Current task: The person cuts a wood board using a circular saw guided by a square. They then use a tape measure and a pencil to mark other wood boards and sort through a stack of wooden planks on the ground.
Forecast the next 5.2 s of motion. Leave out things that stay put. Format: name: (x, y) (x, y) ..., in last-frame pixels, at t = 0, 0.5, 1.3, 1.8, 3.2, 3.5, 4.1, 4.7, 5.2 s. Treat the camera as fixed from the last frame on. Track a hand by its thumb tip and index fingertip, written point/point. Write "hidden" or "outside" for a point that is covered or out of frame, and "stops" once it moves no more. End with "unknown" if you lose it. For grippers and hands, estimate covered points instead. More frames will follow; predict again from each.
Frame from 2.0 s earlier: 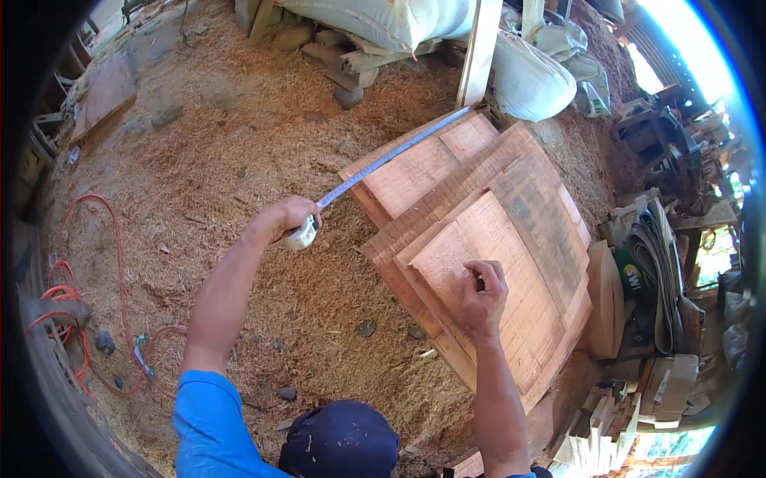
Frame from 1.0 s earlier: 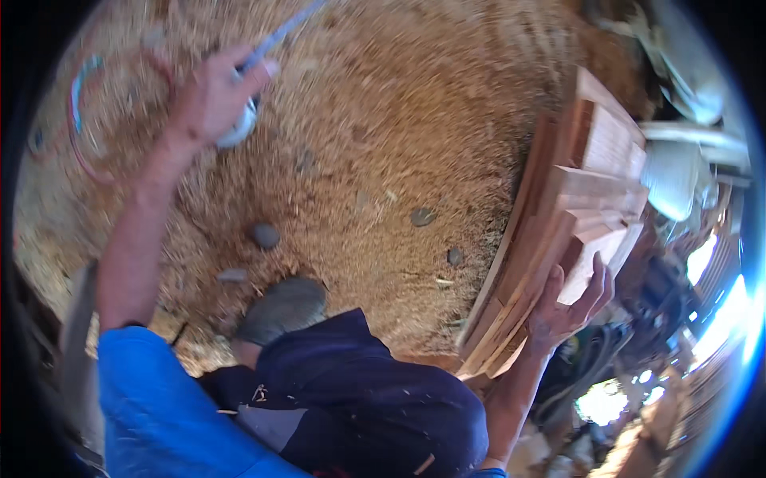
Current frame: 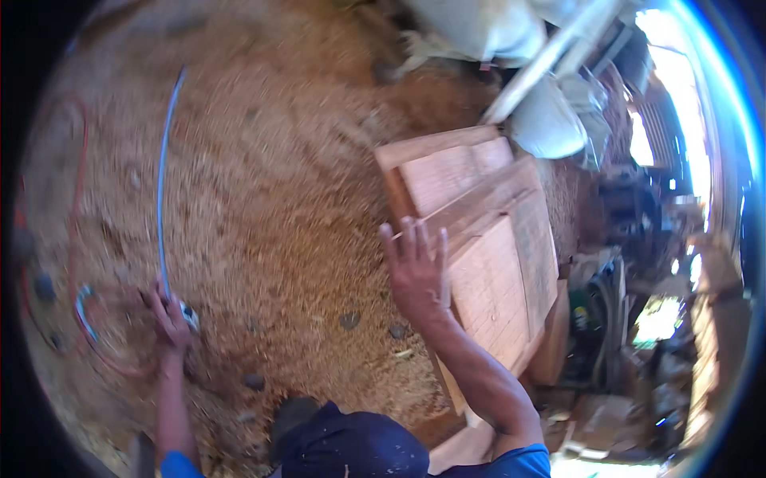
white tape measure: (188, 317) (197, 328) (213, 347) (213, 347) (213, 347) (213, 347) (213, 347) hidden hidden
wide light orange wood board: (421, 146) (421, 146) (432, 159) (448, 156) (281, 180) (168, 206) (496, 251) (496, 474) (460, 461)
short pink plank with stepped edge: (436, 179) (436, 179) (436, 179) (437, 189) (440, 187) (453, 197) stops
left hand: (170, 298)/(154, 277) (296, 282)/(281, 232) (366, 163)/(359, 164) (354, 169)/(362, 177) (142, 149)/(159, 154) (64, 214)/(79, 217) (327, 183)/(327, 176) (525, 421)/(515, 421) (406, 427)/(394, 427)
right hand: (405, 266)/(390, 227) (448, 292)/(464, 260) (419, 218)/(433, 195) (379, 188)/(377, 184) (374, 199)/(379, 184) (383, 203)/(386, 190) (519, 395)/(477, 322) outside (459, 470)/(456, 468)

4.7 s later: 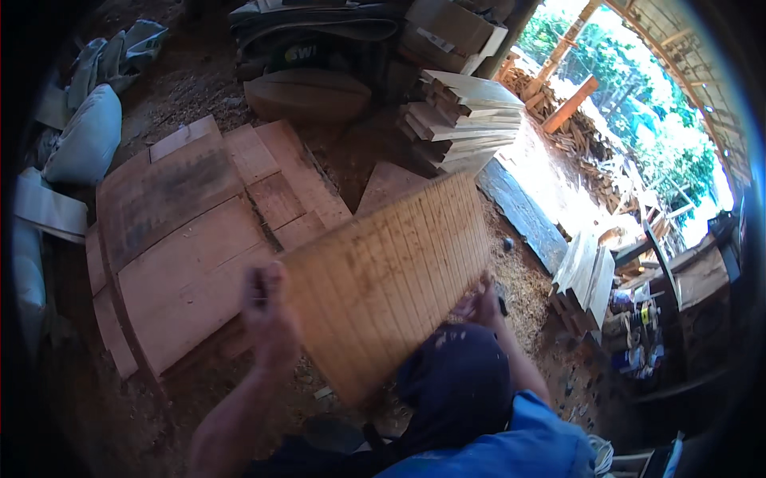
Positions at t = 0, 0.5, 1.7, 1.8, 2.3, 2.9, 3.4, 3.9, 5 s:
wide light orange wood board: (385, 277) (407, 253) (397, 229) (401, 230) (417, 249) (477, 250) (477, 250) (477, 250) hidden
wide dark-stained reddish wood board: (389, 186) (389, 186) (389, 186) (389, 186) (389, 186) (411, 215) (430, 224) (381, 245) hidden
left hand: (270, 268)/(278, 271) (347, 319)/(352, 325) (330, 286)/(313, 288) (329, 284)/(313, 286) (383, 316)/(365, 310) (365, 282)/(328, 284) (415, 289)/(393, 287) (311, 238)/(314, 238) unknown
right hand: (485, 261)/(467, 265) (444, 224)/(444, 223) (403, 272)/(420, 261) (403, 270)/(419, 259) (446, 263)/(449, 269) (450, 252)/(453, 234) (395, 225)/(379, 221) (441, 183)/(430, 168) (91, 324)/(90, 307)

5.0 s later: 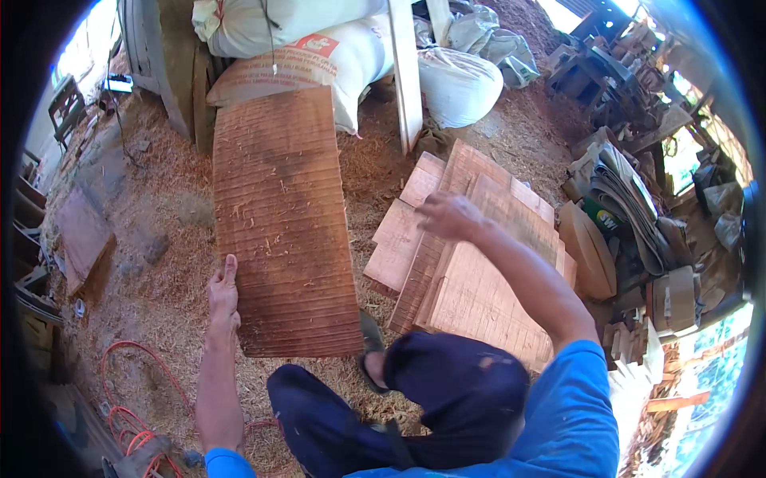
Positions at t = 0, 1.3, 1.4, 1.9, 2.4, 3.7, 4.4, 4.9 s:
wide dark-stained reddish wood board: (285, 225) (318, 242) (319, 245) (322, 256) (325, 257) (328, 250) (307, 277) (311, 256)
short pink plank with stepped edge: (395, 245) (395, 245) (395, 245) (395, 245) (395, 245) (398, 260) (408, 263) (405, 251)
left hand: (230, 257)/(239, 268) (275, 257)/(272, 281) (279, 261)/(273, 282) (284, 258)/(275, 284) (289, 260)/(279, 285) (290, 258)/(278, 280) (293, 256)/(282, 277) (285, 258)/(281, 286)
right hand: (415, 228)/(415, 213) (398, 207)/(412, 207) (400, 207)/(414, 206) (397, 205)/(411, 204) (400, 204)/(409, 204) (387, 277)/(397, 258) (396, 263)/(393, 244) (391, 265)/(397, 244)

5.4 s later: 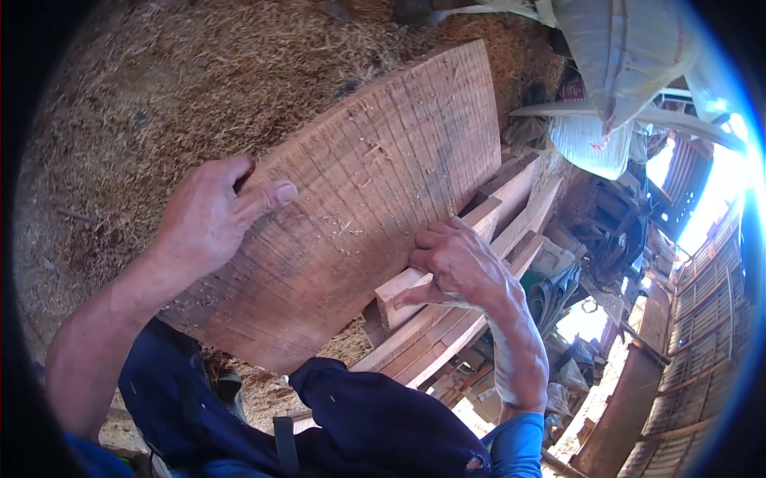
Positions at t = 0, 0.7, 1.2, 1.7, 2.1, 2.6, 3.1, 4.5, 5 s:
wide dark-stained reddish wood board: (341, 209) (367, 208) (366, 198) (393, 191) (409, 192) (435, 199) (437, 194) (452, 220) (467, 182)
short pink plank with stepped edge: (419, 281) (417, 271) (429, 255) stops
small pink wood block: (515, 188) (515, 188) (515, 188) (490, 198) (499, 207) (509, 215) (498, 212) (510, 211) (518, 203)
left hand: (294, 194)/(239, 204) (289, 207)/(229, 210) (285, 216)/(227, 213) (305, 181)/(255, 178) (311, 183)/(272, 172) (393, 172)/(340, 176) (435, 183)/(389, 179) (325, 227)/(328, 224) (334, 142)/(334, 138)
right hand: (402, 307)/(428, 270) (390, 294)/(414, 263) (544, 187)/(546, 170) (503, 148)/(500, 164) (524, 158)/(526, 176) (533, 159)/(531, 176) (518, 154)/(522, 170) (527, 175)/(534, 172) (410, 382)/(402, 379)

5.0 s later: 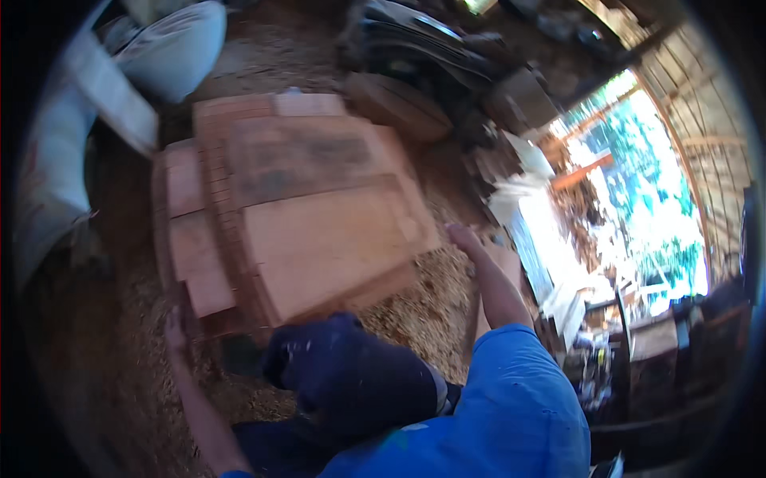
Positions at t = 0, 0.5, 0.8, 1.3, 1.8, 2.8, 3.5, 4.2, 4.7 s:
white tape measure: hidden hidden (298, 441) (308, 444) (322, 447) outside hidden hidden hidden
wide dark-stained reddish wood board: (165, 245) (176, 273) (176, 273) (176, 273) (176, 273) (176, 273) hidden hidden hidden
left hand: (174, 308)/(180, 301) (174, 351)/(163, 343) (252, 456)/(241, 457) (330, 432)/(307, 443) (340, 441)/(327, 457) outside unknown
right hand: (449, 223)/(452, 228) (452, 266)/(458, 259) (489, 280)/(492, 277) (458, 277)/(461, 272) (448, 251)/(447, 241) (271, 349)/(265, 306) unknown

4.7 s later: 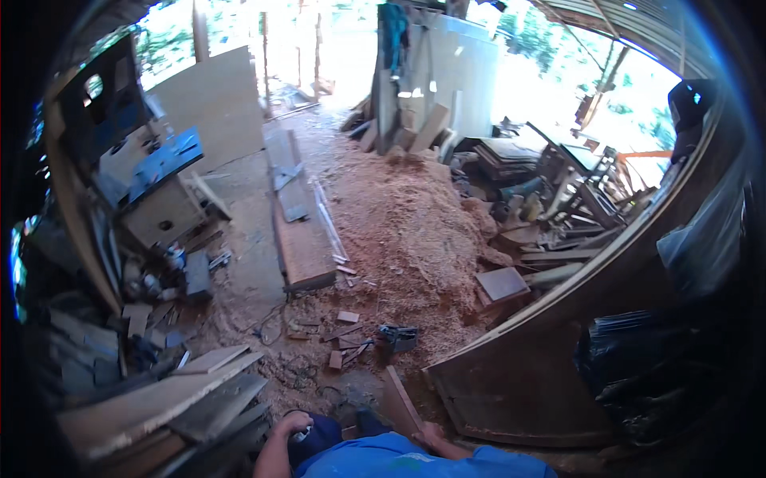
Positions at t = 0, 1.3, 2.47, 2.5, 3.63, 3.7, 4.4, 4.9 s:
white tape measure: (299, 434) (163, 332) (246, 222) (246, 222) (241, 274) (244, 288) (244, 272) (298, 307)
wide light orange wood board: (402, 404) (321, 297) (308, 288) (308, 288) (312, 266) stops
left hand: (309, 430)/(312, 426) (179, 319)/(177, 328) (262, 220)/(260, 222) (261, 219)/(258, 221) (250, 232)/(245, 234) (251, 227)/(247, 231) (230, 224)/(225, 229) (230, 230)/(225, 238)
right hand: (410, 436)/(419, 428) (332, 278)/(344, 285) (310, 318)/(314, 330) (309, 317)/(313, 330) (240, 264)/(243, 266) (243, 279)/(244, 280) (268, 330)/(270, 334) (290, 291)/(294, 299)

